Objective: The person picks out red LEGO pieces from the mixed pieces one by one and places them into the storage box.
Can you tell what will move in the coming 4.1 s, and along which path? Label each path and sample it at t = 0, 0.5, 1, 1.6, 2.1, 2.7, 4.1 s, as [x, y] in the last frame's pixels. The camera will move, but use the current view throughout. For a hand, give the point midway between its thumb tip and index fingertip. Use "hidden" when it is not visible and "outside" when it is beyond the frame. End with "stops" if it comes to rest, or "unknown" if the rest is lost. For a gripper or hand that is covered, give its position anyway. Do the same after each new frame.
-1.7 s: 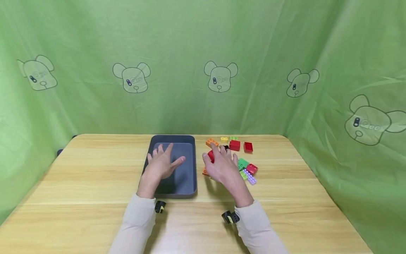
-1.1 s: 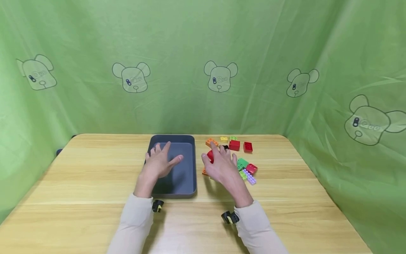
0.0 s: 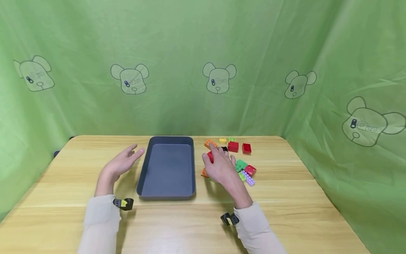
dark gray storage tray: [168, 168] [168, 168] [168, 168] [174, 169] [177, 171] stops
left hand: [151, 146] [158, 159] [156, 163] [161, 164] [164, 165] [165, 159] [165, 162]
right hand: [217, 147] [217, 148] [216, 149] [216, 152] [214, 163] [215, 167] [212, 164]

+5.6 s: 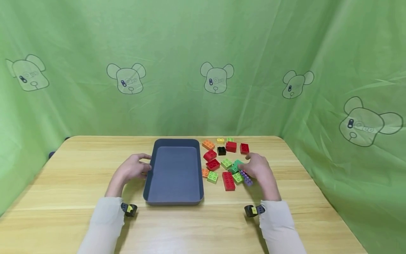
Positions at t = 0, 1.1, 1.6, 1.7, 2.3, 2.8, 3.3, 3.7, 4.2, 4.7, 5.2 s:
flat red square brick: hidden hidden hidden hidden [250, 156] [244, 156] [236, 157] [231, 158] [227, 161] [216, 156] [192, 142]
right hand: [252, 161] [253, 168] [253, 169] [254, 169] [256, 159] [251, 156] [243, 158] [239, 156] [235, 160] [224, 155] [205, 142]

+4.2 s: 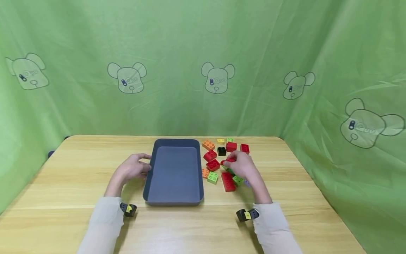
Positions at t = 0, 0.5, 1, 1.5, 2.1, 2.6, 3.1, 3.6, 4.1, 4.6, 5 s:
flat red square brick: [227, 162] [216, 156] [193, 142] [174, 137] [162, 143] [160, 152] [161, 156] [159, 156] [160, 156] [164, 156] [164, 156]
right hand: [235, 161] [225, 155] [206, 143] [187, 136] [175, 144] [173, 151] [174, 151] [172, 152] [174, 151] [199, 135] [237, 132]

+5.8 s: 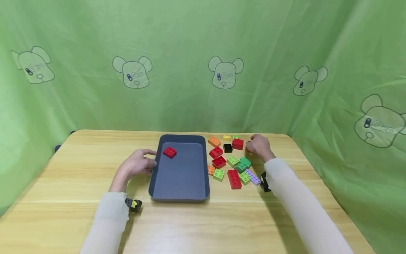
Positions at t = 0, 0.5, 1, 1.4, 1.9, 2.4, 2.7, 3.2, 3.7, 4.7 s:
flat red square brick: hidden [249, 144] [249, 142] [241, 143] [226, 148] [221, 150] [217, 147] [212, 145] [208, 144] hidden
right hand: [260, 141] [258, 146] [259, 145] [250, 141] [233, 143] [228, 145] [227, 145] [227, 144] [223, 144] [202, 143]

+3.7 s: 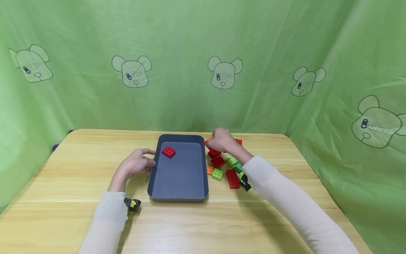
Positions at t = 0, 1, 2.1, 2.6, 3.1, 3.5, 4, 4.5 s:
flat red square brick: [207, 143] hidden hidden [188, 152] stops
right hand: [222, 144] [201, 142] [194, 146] [197, 146] [218, 134] [237, 133] [242, 140] [243, 145]

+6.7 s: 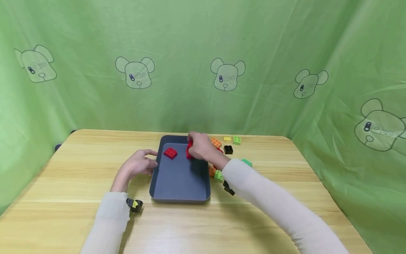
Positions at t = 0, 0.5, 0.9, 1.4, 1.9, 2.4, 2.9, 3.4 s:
tall red brick: [190, 145] [168, 152] [166, 160] [167, 162] stops
right hand: [201, 145] [180, 153] [178, 158] [178, 159] [179, 158] [184, 148] [212, 134] [225, 144]

